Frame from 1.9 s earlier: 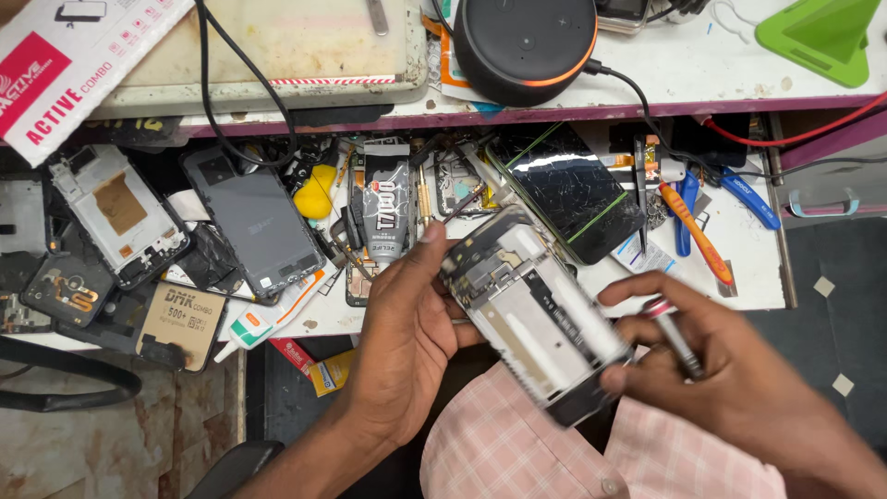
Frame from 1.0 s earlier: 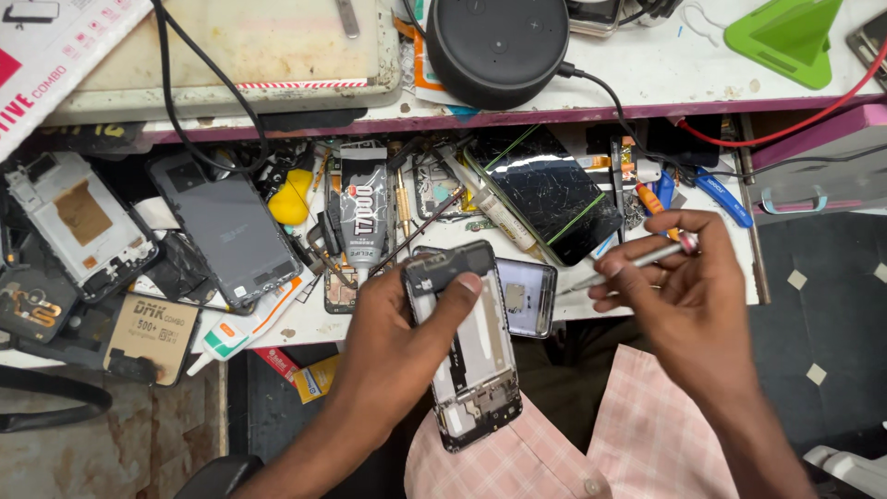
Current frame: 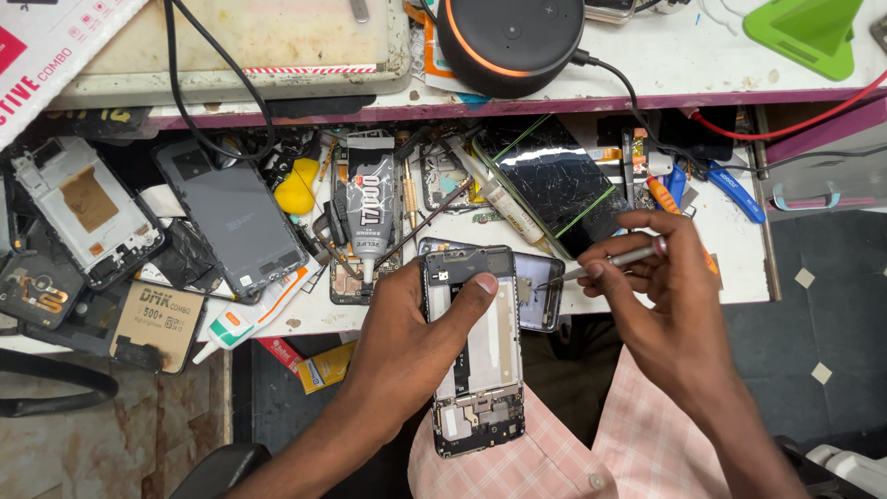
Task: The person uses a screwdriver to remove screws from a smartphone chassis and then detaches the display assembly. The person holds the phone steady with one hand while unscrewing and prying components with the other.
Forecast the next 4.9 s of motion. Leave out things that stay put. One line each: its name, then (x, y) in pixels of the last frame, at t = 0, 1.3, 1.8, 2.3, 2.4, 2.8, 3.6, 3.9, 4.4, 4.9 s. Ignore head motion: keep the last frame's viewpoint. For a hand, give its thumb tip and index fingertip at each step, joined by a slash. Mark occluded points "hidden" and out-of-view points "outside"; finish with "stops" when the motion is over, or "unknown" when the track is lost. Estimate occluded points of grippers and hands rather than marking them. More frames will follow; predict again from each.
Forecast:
open smartphone chassis: (474, 351) (487, 369) (476, 356) (475, 363) stops
silver screwdriver with red cap: (601, 265) (670, 268) (670, 285) (698, 307) (707, 313) (687, 327) (657, 326) (632, 319) (628, 297) (611, 276)
left hand: (489, 279)/(489, 286) (505, 295)/(512, 302) (526, 309)/(517, 308) (525, 303)/(516, 293) (526, 304)/(516, 294) (526, 305)/(516, 298) (524, 306)/(515, 302) (518, 305)/(519, 314) (515, 299)/(513, 319) (513, 302)/(511, 318)
right hand: (596, 266)/(622, 224) (666, 257)/(710, 216) (663, 275)/(721, 231) (680, 302)/(760, 244) (681, 302)/(771, 246) (654, 323)/(747, 272) (632, 318)/(713, 282) (609, 334)/(627, 290) (591, 294)/(642, 245) (568, 296)/(617, 239)

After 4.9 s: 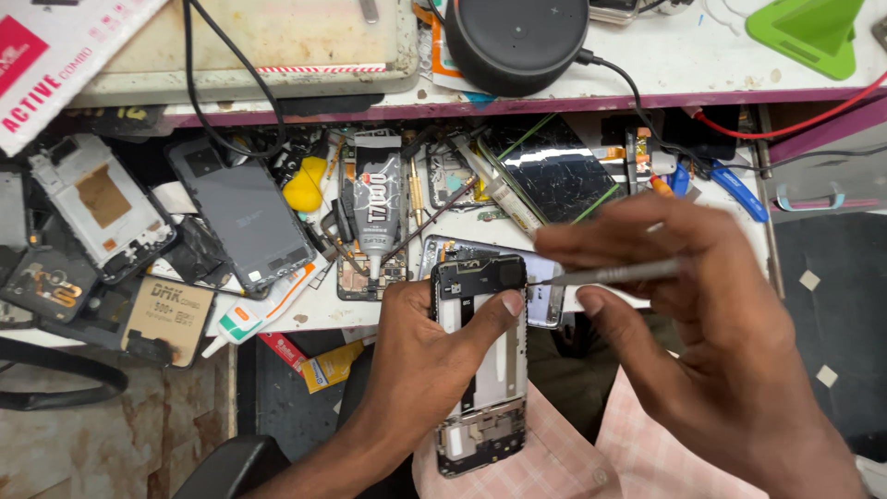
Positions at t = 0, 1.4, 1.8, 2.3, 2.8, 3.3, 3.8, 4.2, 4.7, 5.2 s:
silver screwdriver with red cap: (614, 274) (604, 283) (599, 280) (678, 283) (683, 278) (677, 278) (681, 305) (706, 341) (708, 344) (698, 350)
left hand: (516, 301)/(514, 317) (508, 291)/(508, 306) (508, 293)/(505, 315) (508, 296)/(511, 299) (523, 318)/(524, 308) (523, 318)/(524, 308) (530, 313)/(520, 291) (542, 324)/(532, 312) (539, 328)/(532, 329) (542, 321)/(537, 322)
right hand: (572, 294)/(620, 237) (592, 290)/(611, 267) (587, 289)/(603, 261) (678, 276)/(729, 248) (677, 271)/(744, 233) (669, 270)/(729, 236) (660, 299)/(736, 257) (666, 323)/(726, 276) (672, 327)/(737, 279) (655, 340)/(719, 294)

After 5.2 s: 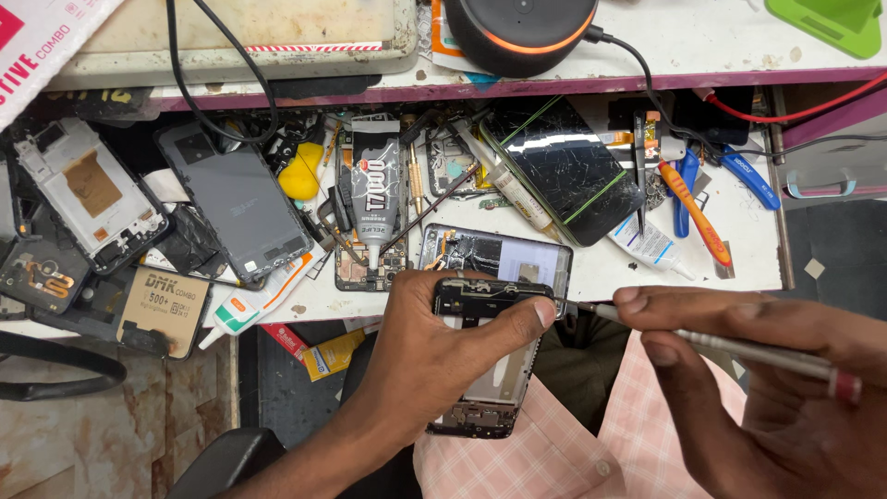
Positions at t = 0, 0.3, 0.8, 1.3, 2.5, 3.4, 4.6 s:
open smartphone chassis: (488, 359) (489, 377) (485, 379) (479, 382) (464, 363) (465, 365) (490, 379)
silver screwdriver with red cap: (710, 342) (667, 329) (641, 289) (622, 273) (592, 286) (616, 273) (650, 283)
left hand: (545, 311)/(540, 313) (542, 317)/(533, 332) (528, 307)/(526, 309) (523, 303)/(527, 297) (506, 288)/(504, 299) (511, 291)/(511, 291) (545, 325)/(536, 322)
right hand: (663, 332)/(734, 284) (633, 340)/(651, 318) (621, 319)/(667, 244) (588, 299)/(643, 230) (585, 302)/(599, 279) (610, 284)/(629, 255) (645, 287)/(691, 257)

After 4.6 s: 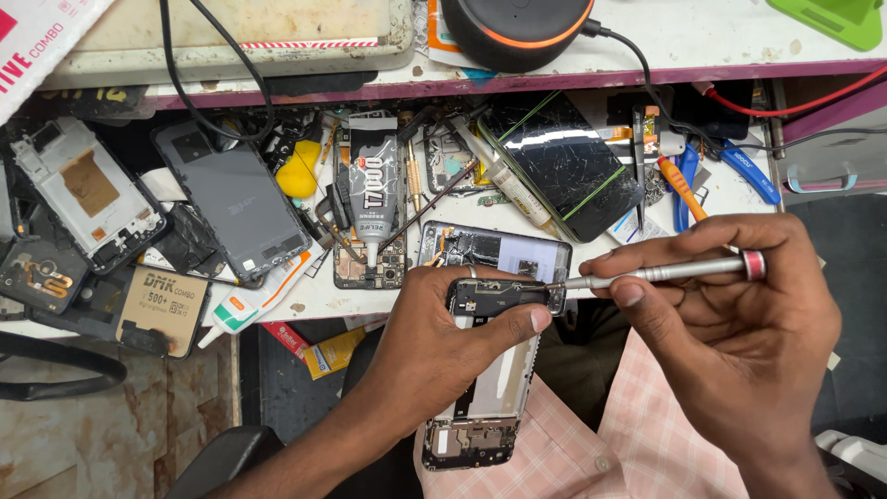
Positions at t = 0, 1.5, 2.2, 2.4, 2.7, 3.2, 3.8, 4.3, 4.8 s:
open smartphone chassis: (488, 373) (490, 388) (489, 389) (490, 392) (489, 391) (493, 395) (491, 394) (487, 392) (461, 355)
silver screwdriver with red cap: (649, 274) (613, 297) (608, 294) (590, 287) (589, 275) (602, 281) (598, 295) (589, 274) (625, 262)
left hand: (543, 319)/(534, 316) (535, 310)/(535, 306) (533, 312)/(533, 308) (538, 312)/(535, 307) (532, 306)/(532, 305) (542, 312)/(543, 296) (542, 319)/(541, 312) (534, 313)/(534, 312) (503, 272)/(497, 268)
right hand: (643, 279)/(690, 248) (561, 302)/(620, 268) (566, 294)/(632, 263) (557, 329)/(602, 266) (563, 307)/(593, 243) (567, 285)/(608, 251) (554, 307)/(590, 254) (573, 306)/(604, 234) (611, 270)/(630, 246)

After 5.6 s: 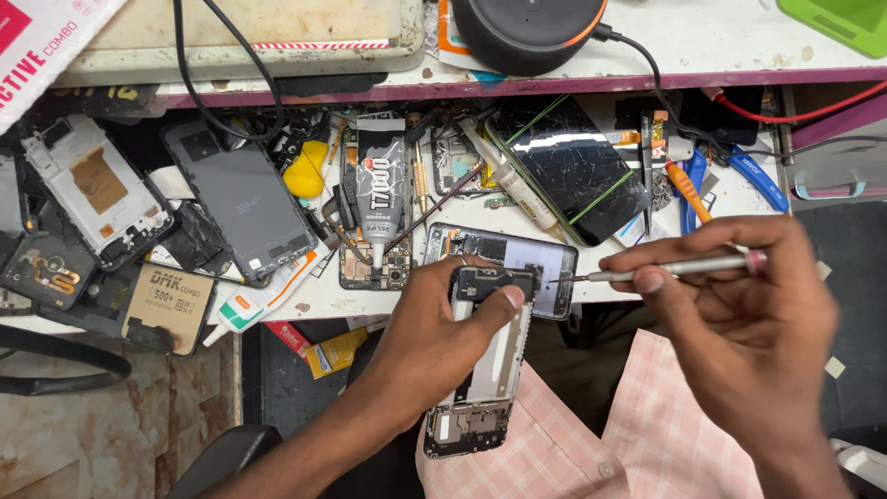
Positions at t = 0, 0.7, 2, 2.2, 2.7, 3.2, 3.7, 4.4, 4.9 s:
open smartphone chassis: (481, 360) (501, 389) (505, 397) (502, 397) (479, 370) (475, 364) (472, 363) (477, 358) (497, 376)
silver screwdriver with red cap: (657, 270) (646, 280) (619, 280) (615, 280) (614, 279) (611, 269) (611, 250) (623, 252) (638, 262)
left hand: (517, 294)/(515, 298) (544, 311)/(537, 314) (539, 320)/(542, 313) (539, 320)/(536, 309) (515, 291)/(503, 297) (523, 292)/(501, 300) (517, 291)/(497, 297) (505, 287)/(495, 281) (529, 307)/(520, 315)
right hand: (658, 263)/(693, 237) (642, 273)/(684, 247) (561, 280)/(633, 209) (589, 289)/(623, 217) (600, 288)/(619, 263) (608, 278)/(626, 251) (606, 254)/(632, 227) (617, 252)/(649, 223) (635, 260)/(680, 230)

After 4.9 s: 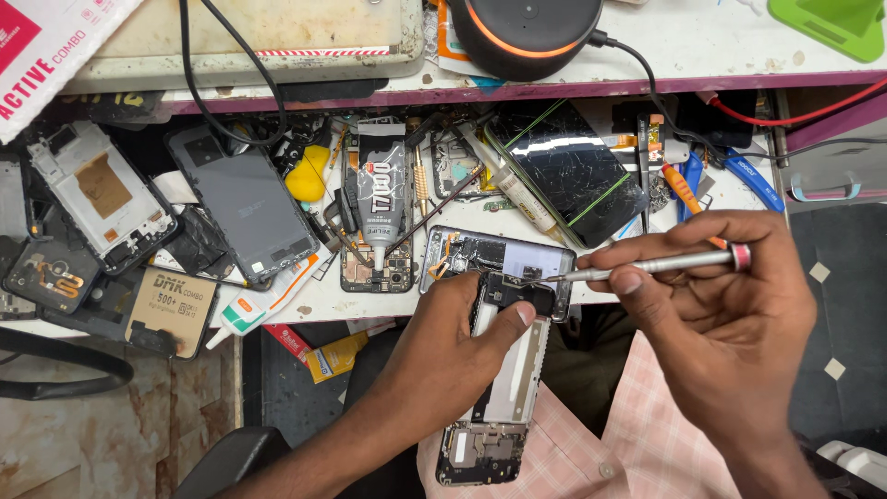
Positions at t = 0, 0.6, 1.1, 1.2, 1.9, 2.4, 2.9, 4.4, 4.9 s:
open smartphone chassis: (498, 380) (500, 384) (499, 391) (497, 394) (489, 383) (477, 380) (459, 342) (494, 369) (494, 371)
silver screwdriver with red cap: (638, 268) (624, 269) (611, 303) (605, 297) (585, 273) (592, 263) (612, 268) (590, 270) (592, 271)
left hand: (530, 311)/(520, 320) (535, 319)/(520, 326) (539, 326)/(528, 320) (540, 334)/(530, 330) (521, 313)/(517, 318) (518, 314)/(499, 316) (483, 271)/(474, 282) (534, 306)/(536, 294) (535, 307)/(537, 298)
right hand: (634, 265)/(679, 236) (617, 267)/(660, 238) (578, 299)/(641, 278) (565, 303)/(636, 257) (562, 280)/(598, 244) (582, 270)/(619, 253) (605, 278)/(617, 258) (608, 270)/(630, 235) (607, 267)/(628, 236)

